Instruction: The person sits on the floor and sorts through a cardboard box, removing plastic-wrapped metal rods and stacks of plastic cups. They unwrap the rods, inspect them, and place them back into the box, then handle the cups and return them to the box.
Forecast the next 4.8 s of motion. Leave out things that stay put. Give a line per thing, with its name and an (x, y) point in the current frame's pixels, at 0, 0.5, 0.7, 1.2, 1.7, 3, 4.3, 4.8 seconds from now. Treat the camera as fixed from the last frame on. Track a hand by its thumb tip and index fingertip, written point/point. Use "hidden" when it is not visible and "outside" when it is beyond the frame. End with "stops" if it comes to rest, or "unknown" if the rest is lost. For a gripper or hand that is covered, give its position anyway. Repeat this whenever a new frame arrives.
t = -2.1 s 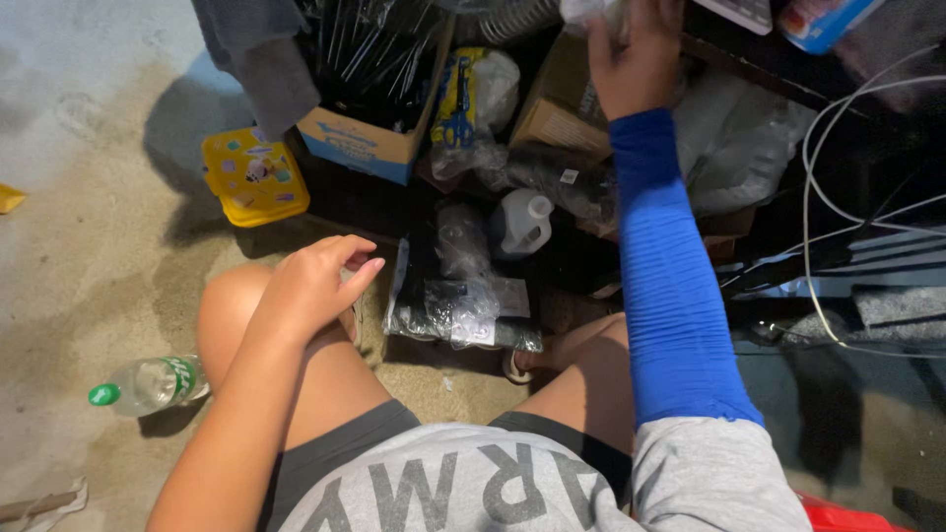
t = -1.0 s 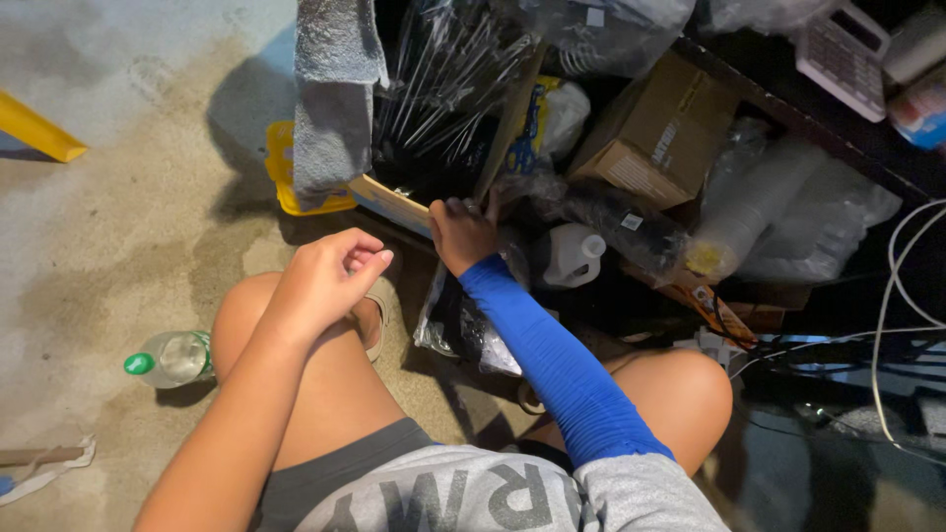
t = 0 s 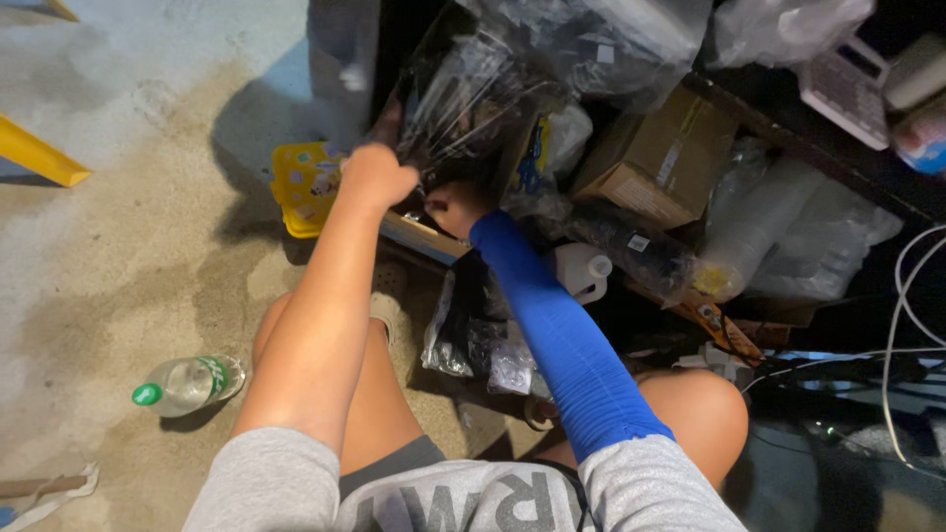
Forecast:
clear plastic packaging bag: (466, 103) (491, 135) (490, 124) (483, 119) (528, 143) (491, 207) (522, 352) (514, 366)
large bundle of wrapped black rods: (455, 111) (471, 145) (475, 135) (459, 130) (488, 161) (480, 254) (526, 377) (518, 399)
open blue and brown cardboard box: (443, 170) (442, 168) (436, 166) (424, 159) (460, 172) stops
left hand: (415, 165)/(389, 108) (432, 217)/(416, 205) (435, 224)/(423, 213) (424, 208)/(412, 205) (449, 149)/(435, 130) (474, 167)/(489, 178) (490, 403)/(500, 353) (510, 427)/(505, 361)
right hand: (428, 210)/(431, 207) (447, 158)/(464, 154) (431, 130)/(496, 137) (461, 160)/(507, 172) (538, 117)/(532, 117) (506, 181)/(493, 182) (544, 415)/(558, 363) (545, 454)/(543, 429)

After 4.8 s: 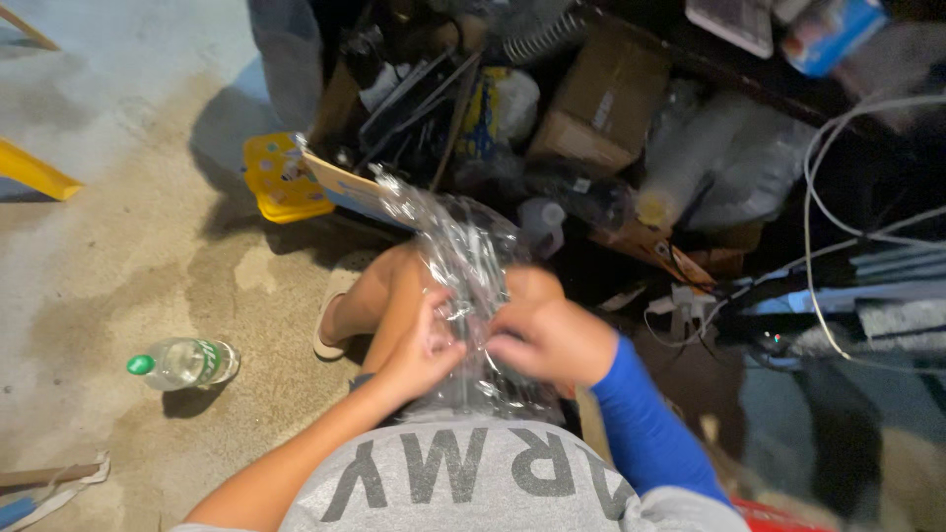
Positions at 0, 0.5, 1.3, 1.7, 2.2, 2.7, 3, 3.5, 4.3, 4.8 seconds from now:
clear plastic packaging bag: (466, 288) (460, 258) (490, 362) stops
large bundle of wrapped black rods: (473, 318) (504, 306) (496, 316) stops
white plastic bag: hidden outside outside outside outside outside outside outside (521, 216) (480, 263)
left hand: (468, 344)/(458, 286) (471, 363)/(493, 323) (372, 145)/(384, 123) outside outside outside outside outside (398, 149)/(491, 200) (333, 257)/(435, 236)
right hand: (488, 345)/(485, 324) outside outside outside outside outside outside outside (677, 136)/(660, 135) (620, 224)/(616, 230)

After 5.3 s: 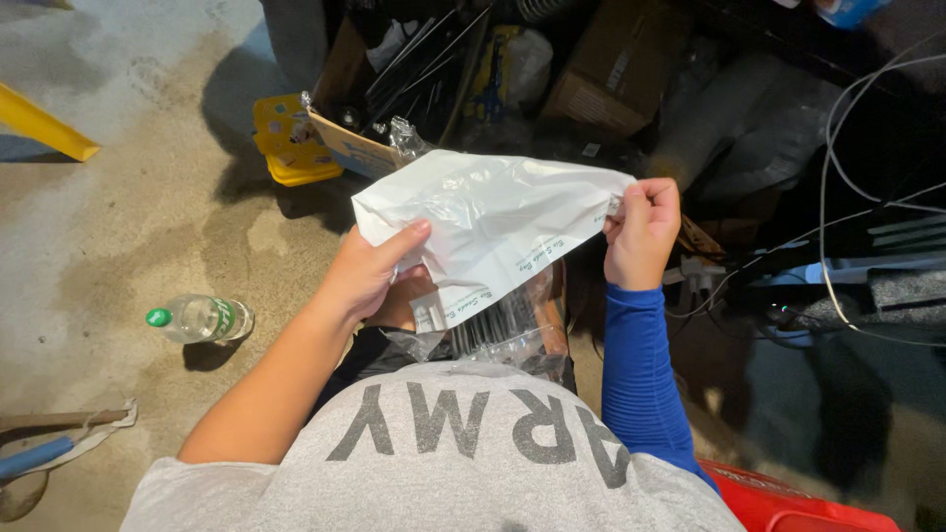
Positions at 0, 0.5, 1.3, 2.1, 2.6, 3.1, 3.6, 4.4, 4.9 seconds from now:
clear plastic packaging bag: (507, 332) (507, 332) (507, 332) (507, 332) (507, 332) (507, 332) (507, 332) (484, 261) (493, 256)
large bundle of wrapped black rods: (498, 325) (498, 325) (498, 325) (498, 325) (498, 325) (498, 325) (498, 325) (503, 284) (488, 271)
white plastic bag: (480, 229) (420, 200) (391, 200) (377, 190) (349, 223) (37, 78) (331, 124) (293, 244) (293, 212)
left hand: (423, 224)/(429, 204) (429, 194)/(422, 167) (379, 207)/(385, 179) (282, 192)/(288, 158) (309, 210)/(297, 191) unknown
right hand: (635, 182)/(634, 193) (457, 210)/(474, 195) (419, 186)/(418, 179) (456, 134)/(458, 138) (390, 201)/(384, 163) outside (411, 72)/(400, 11) (541, 288)/(569, 283) (510, 285)/(533, 260)

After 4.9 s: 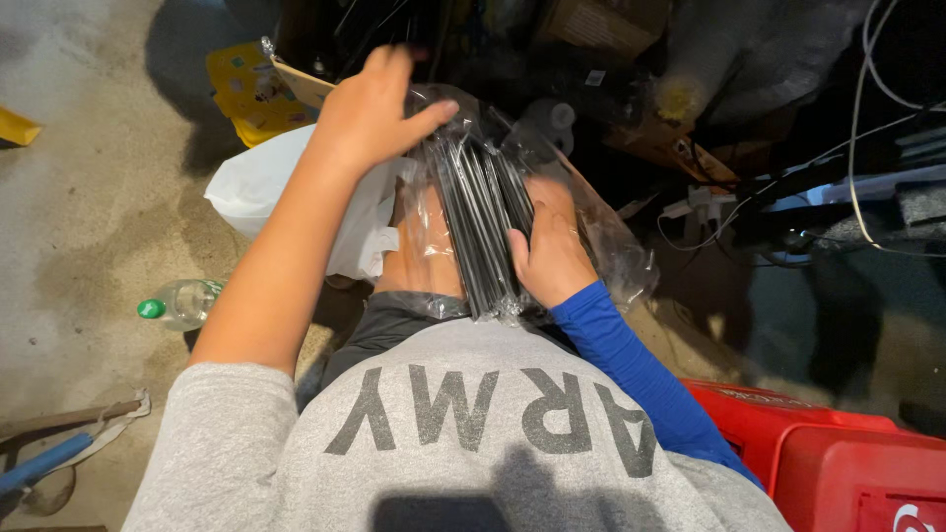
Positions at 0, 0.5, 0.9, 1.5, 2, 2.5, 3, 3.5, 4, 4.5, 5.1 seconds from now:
clear plastic packaging bag: (495, 207) (472, 214) (420, 218) (475, 183) (468, 180) (472, 156) (467, 118) (418, 125) (398, 137) stops
large bundle of wrapped black rods: (483, 222) (459, 222) (432, 225) (463, 199) (467, 202) (506, 196) (544, 228) (554, 204) (604, 159) (319, 279) (333, 252)
white plastic bag: (266, 185) (286, 158) (311, 195) (315, 212) (329, 230) (316, 216) (299, 225) (282, 232) (301, 203) (179, 164) (171, 176)
left hand: (442, 106)/(411, 64) (390, 151)/(382, 182) (367, 179)/(390, 184) (417, 186)/(425, 164) (440, 204)/(433, 187) (416, 186)/(417, 186) (494, 251)/(469, 170) (437, 181)/(421, 150) (250, 205)/(210, 172) (132, 117)/(198, 109) (138, 159)/(192, 139)
right hand: (513, 235)/(533, 205) (436, 263)/(479, 163) (428, 282)/(465, 213) (459, 219)/(446, 181) (449, 216)/(453, 175) (510, 220)/(498, 164) (528, 245)/(513, 209) (531, 211)/(531, 192) (581, 235)/(554, 179) (403, 296)/(345, 273) (361, 241)/(320, 226)

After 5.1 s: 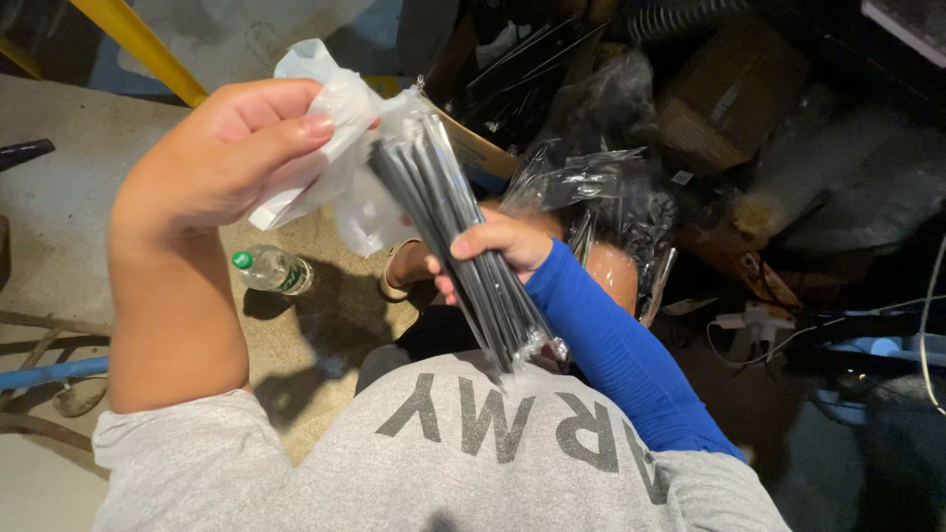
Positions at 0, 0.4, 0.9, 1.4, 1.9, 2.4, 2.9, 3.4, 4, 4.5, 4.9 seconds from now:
clear plastic packaging bag: (584, 170) (584, 170) (584, 170) (584, 170) (584, 170) (584, 170) (584, 170) (584, 170) (587, 157) (364, 187) (280, 182)
large bundle of wrapped black rods: (461, 244) (469, 270) (458, 288) (433, 293) (430, 292) (432, 295) (428, 275) (412, 253) (320, 210) (396, 203) (451, 197)
white plastic bag: (337, 148) (394, 145) (379, 245) (380, 263) (375, 255) (380, 253) (371, 248) (373, 228) (271, 170) (335, 163) (388, 157)
left hand: (323, 128)/(360, 124) (398, 224)/(419, 224) (393, 288)/(418, 277) (397, 290)/(421, 280) (395, 288)/(420, 279) (391, 278)/(417, 265) (385, 240)/(418, 235) (389, 225)/(419, 210) (173, 102)/(210, 82) unknown
right hand: (454, 246)/(417, 225) (445, 225)/(420, 242) (460, 225)/(432, 243) (551, 232)/(538, 229) (548, 253)/(576, 213) (506, 319)/(521, 301) (438, 290)/(445, 250) (413, 279)/(408, 241) (653, 229)/(640, 192) (354, 315)/(304, 301) (624, 116)/(624, 85)

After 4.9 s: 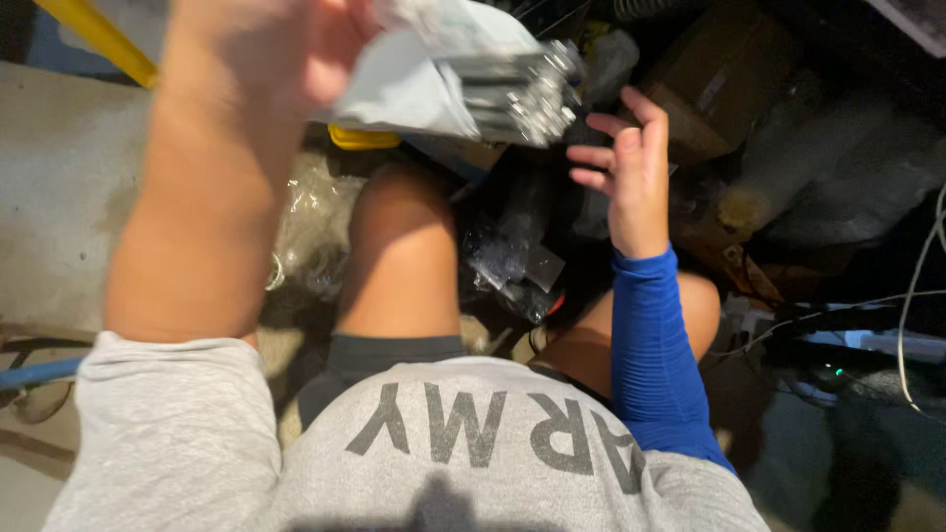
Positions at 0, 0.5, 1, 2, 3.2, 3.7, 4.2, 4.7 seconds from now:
large bundle of wrapped black rods: (440, 212) (502, 204) (384, 246) (400, 232) (406, 221) (414, 241) (412, 213) (417, 245)
white plastic bag: (375, 176) (446, 169) (353, 203) (350, 189) (357, 185) (387, 191) (362, 179) (379, 192)
small bunch of wrapped black rods: hidden hidden hidden hidden (503, 283) (558, 254) (509, 315) (482, 369)
right hand: (619, 132)/(618, 98) (560, 200)/(564, 183) (464, 97)/(480, 85) (469, 155)/(482, 142) (547, 346)/(522, 315) (563, 303)/(556, 267) (577, 369)/(541, 323) (563, 401)/(526, 371)

